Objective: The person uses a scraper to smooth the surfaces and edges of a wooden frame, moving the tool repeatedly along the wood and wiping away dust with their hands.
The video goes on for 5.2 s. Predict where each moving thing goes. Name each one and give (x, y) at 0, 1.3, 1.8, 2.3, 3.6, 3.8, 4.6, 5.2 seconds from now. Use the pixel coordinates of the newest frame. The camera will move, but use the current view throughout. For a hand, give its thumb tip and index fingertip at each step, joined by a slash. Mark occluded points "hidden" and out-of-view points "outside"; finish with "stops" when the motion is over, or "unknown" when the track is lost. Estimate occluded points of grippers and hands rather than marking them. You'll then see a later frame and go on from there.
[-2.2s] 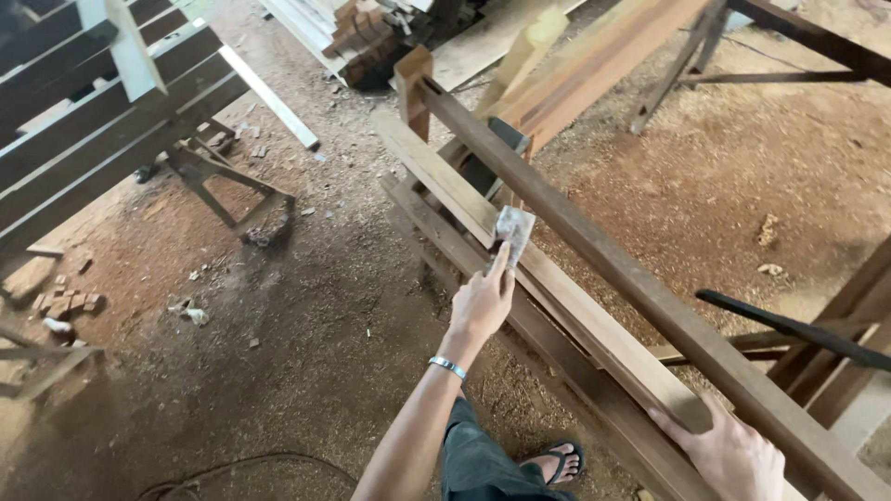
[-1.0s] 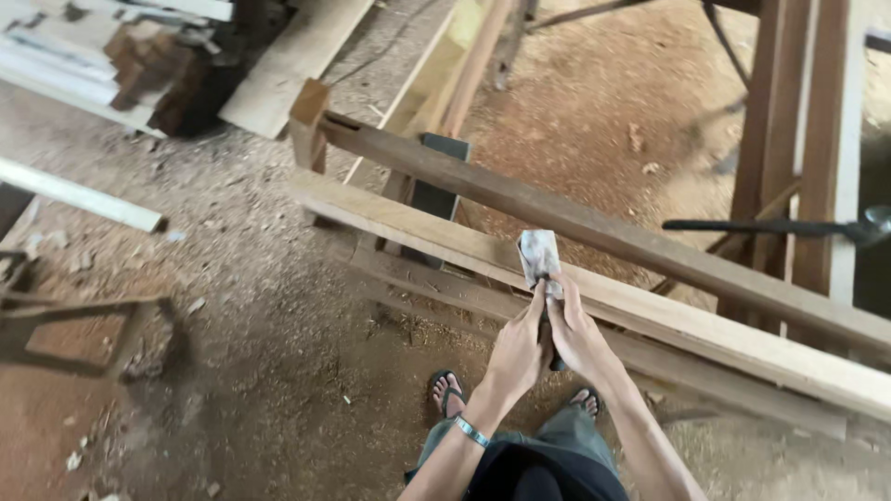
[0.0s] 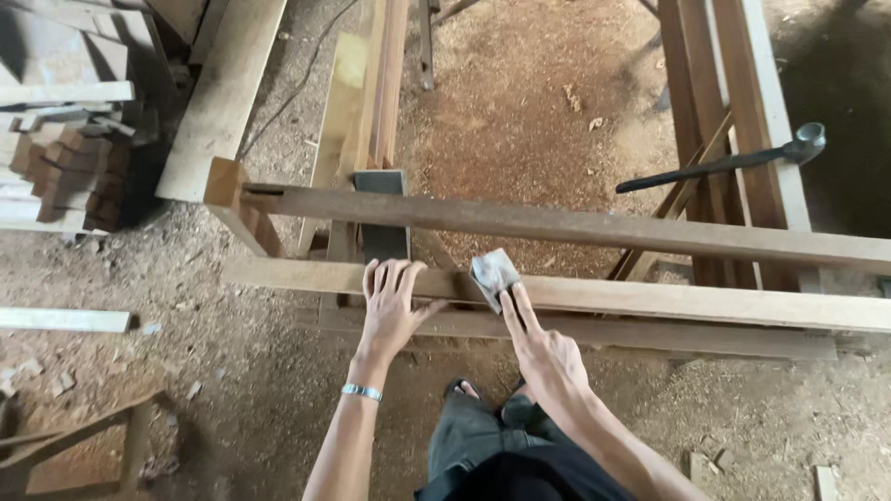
scraper with sandpaper-wrapped blade: (503, 289) (530, 271) (495, 279) (452, 270) (450, 284) (448, 281) (452, 289) (423, 288)
left hand: (447, 296)/(422, 256) (364, 298)/(348, 264) (382, 229)/(396, 216) (438, 232)/(447, 225) (402, 259)/(431, 224) (397, 259)/(427, 226) (421, 263)/(438, 246) (420, 252)/(426, 252)
right hand: (533, 339)/(508, 278) (523, 319)/(544, 269) (481, 306)/(498, 273) (455, 297)/(441, 305) (469, 309)/(475, 279) (490, 292)/(478, 278) (469, 294)/(456, 302) (459, 293)/(471, 259)

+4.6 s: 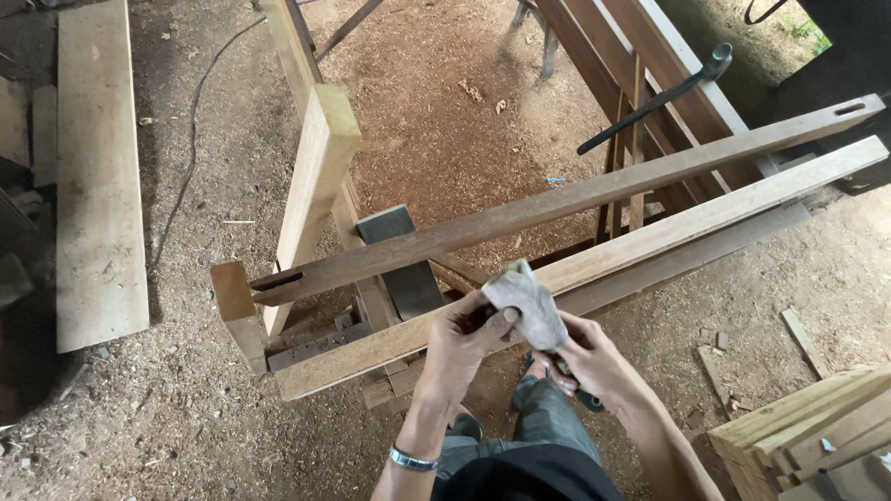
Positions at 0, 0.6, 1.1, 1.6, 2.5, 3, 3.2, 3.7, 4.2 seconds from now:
scraper with sandpaper-wrapped blade: (539, 326) (518, 336) (524, 348) (520, 336) (599, 268) (619, 254) (583, 273) (572, 287) (647, 251)
left hand: (510, 314)/(511, 291) (506, 304)/(506, 302) (501, 315)/(491, 285) (507, 298)/(503, 298) (480, 325)/(439, 276) (463, 329)/(428, 299) (463, 333)/(432, 303) stops
right hand: (550, 323)/(536, 336) (554, 327)/(544, 290) (530, 343)/(545, 354) (519, 362)/(539, 318) (601, 270)/(586, 290) (606, 269)/(592, 281) (599, 283)/(594, 302) (622, 264)/(610, 274) (632, 270)/(625, 267)

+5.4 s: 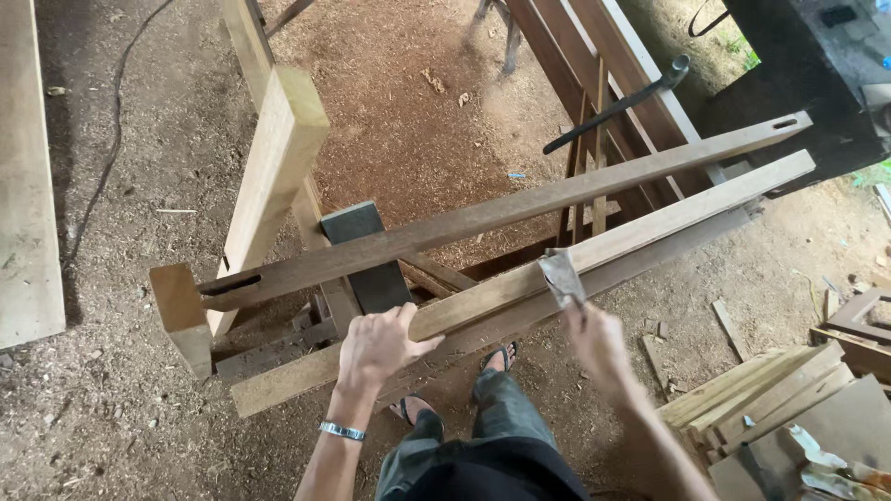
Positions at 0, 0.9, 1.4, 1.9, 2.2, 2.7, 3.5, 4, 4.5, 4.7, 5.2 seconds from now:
scraper with sandpaper-wrapped blade: (567, 288) (533, 296) (625, 243) (513, 298) (589, 262) (500, 298) (524, 291) (597, 254) (603, 285) (573, 296) (573, 296)
right hand: (575, 288)/(572, 309) (558, 307)/(541, 285) (589, 279)/(576, 271) (562, 300)/(552, 294) (564, 288)/(553, 282) (523, 307)/(525, 313) (555, 301)/(555, 310) (576, 299)/(574, 320) (593, 305)/(589, 331) (592, 310)/(587, 334) (586, 303)/(581, 323)

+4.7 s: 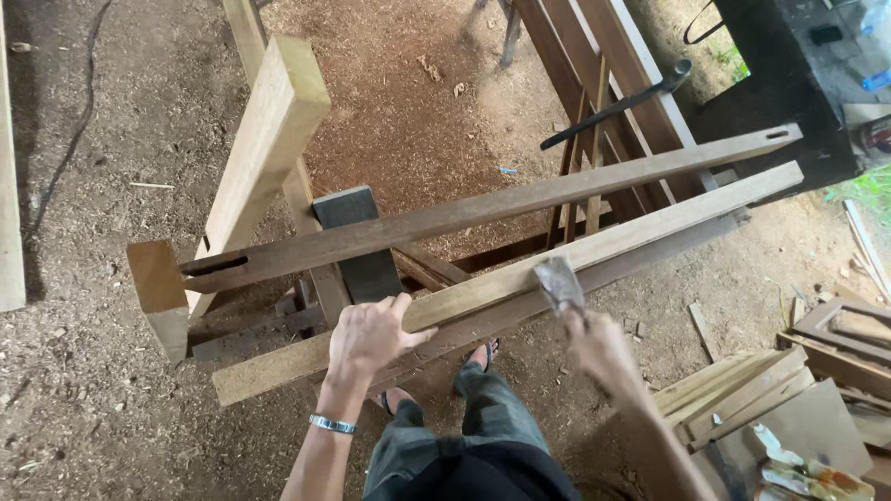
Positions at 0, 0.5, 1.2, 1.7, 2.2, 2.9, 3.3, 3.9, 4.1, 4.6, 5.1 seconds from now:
scraper with sandpaper-wrapped blade: (565, 296) (565, 296) (559, 293) (611, 305) (610, 306) (567, 289) (575, 307) (527, 338) (526, 335) (518, 326) (531, 330)
left hand: (434, 336)/(401, 300) (434, 335)/(401, 301) (436, 334)/(402, 300) (435, 333)/(402, 302) (434, 332)/(403, 303) (435, 333)/(403, 304) (437, 333)/(404, 300) (507, 324)/(517, 299) (506, 313)/(512, 307) (503, 308)/(502, 309) (505, 310)/(510, 313)
right hand: (584, 311)/(578, 334) (578, 304)/(572, 324) (579, 301)/(576, 324) (613, 300)/(605, 326) (617, 302)/(612, 329) (570, 306)/(577, 322) (569, 308)/(566, 335) (537, 335)/(541, 375) (529, 336)/(522, 371) (524, 329)/(506, 351) (534, 329)/(512, 360)

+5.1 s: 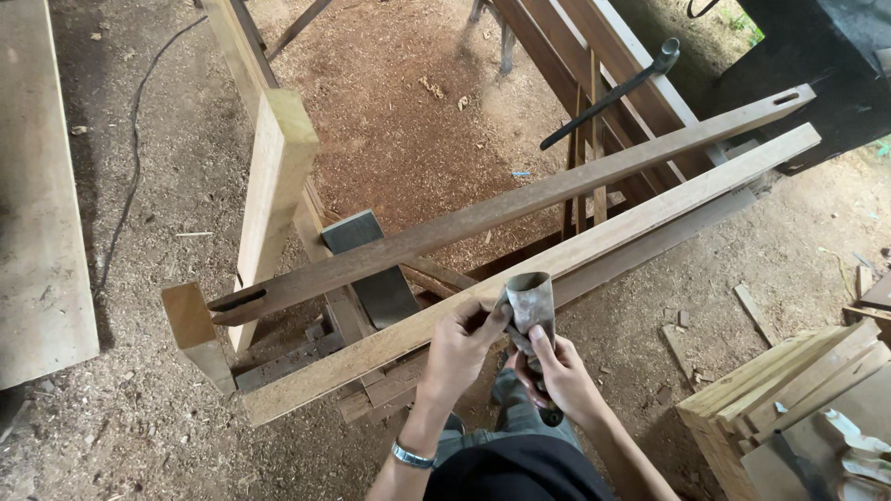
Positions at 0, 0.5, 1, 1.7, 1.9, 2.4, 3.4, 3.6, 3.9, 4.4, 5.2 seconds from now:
scraper with sandpaper-wrapped blade: (535, 328) (530, 329) (561, 361) (542, 325) (547, 331) (524, 379) (526, 326) (523, 329) stops
left hand: (505, 311)/(512, 314) (497, 309)/(504, 312) (528, 374)/(527, 360) (495, 325)/(497, 313) (488, 316)/(502, 292) (506, 323)/(516, 295) (497, 311)/(504, 295) (496, 318)/(508, 295) (495, 321)/(510, 300) (499, 327)/(487, 258) (483, 334)/(480, 329)
right hand: (538, 328)/(520, 361) (552, 326)/(515, 352) (538, 366)/(540, 347) (565, 317)/(529, 371) (569, 320)/(534, 371) (537, 359)/(544, 401) (547, 355)/(545, 332) (552, 333)/(543, 315) (550, 331)/(532, 326) (545, 320)/(534, 317) (547, 338)/(541, 326)

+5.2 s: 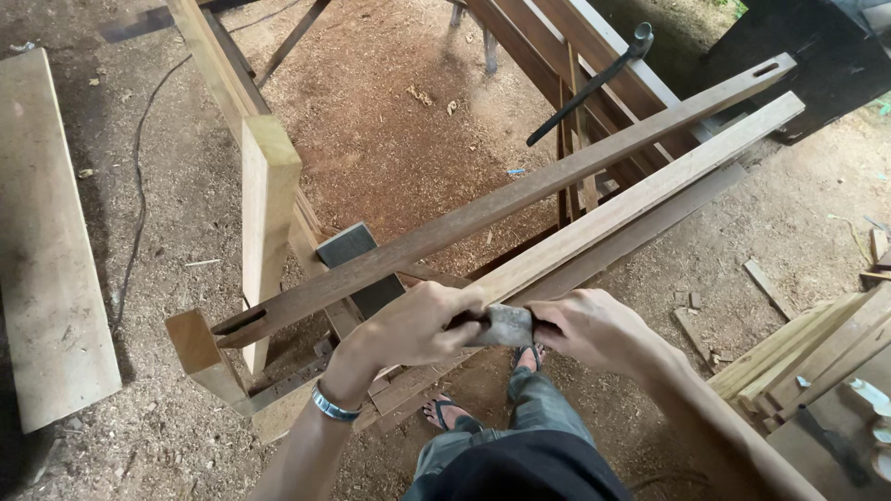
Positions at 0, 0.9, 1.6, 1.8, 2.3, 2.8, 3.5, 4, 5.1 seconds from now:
scraper with sandpaper-wrapped blade: (512, 326) (500, 328) (515, 322) (509, 325) (495, 352) (502, 369) (573, 256) (497, 293) (468, 309)
left hand: (475, 331)/(471, 326) (490, 321)/(476, 310) (481, 315)/(482, 303) (476, 323)/(473, 303) (477, 333)/(480, 322) (493, 377)/(467, 378) (425, 354)/(385, 296) (409, 362)/(384, 329) (414, 363)/(390, 330)
right hand: (542, 330)/(536, 320) (513, 322)/(507, 309) (517, 331)/(518, 304) (516, 335)/(516, 316) (510, 354)/(526, 350) (514, 367)/(528, 366) (573, 281)/(569, 294) (525, 307)/(523, 308) (497, 317)/(499, 320)

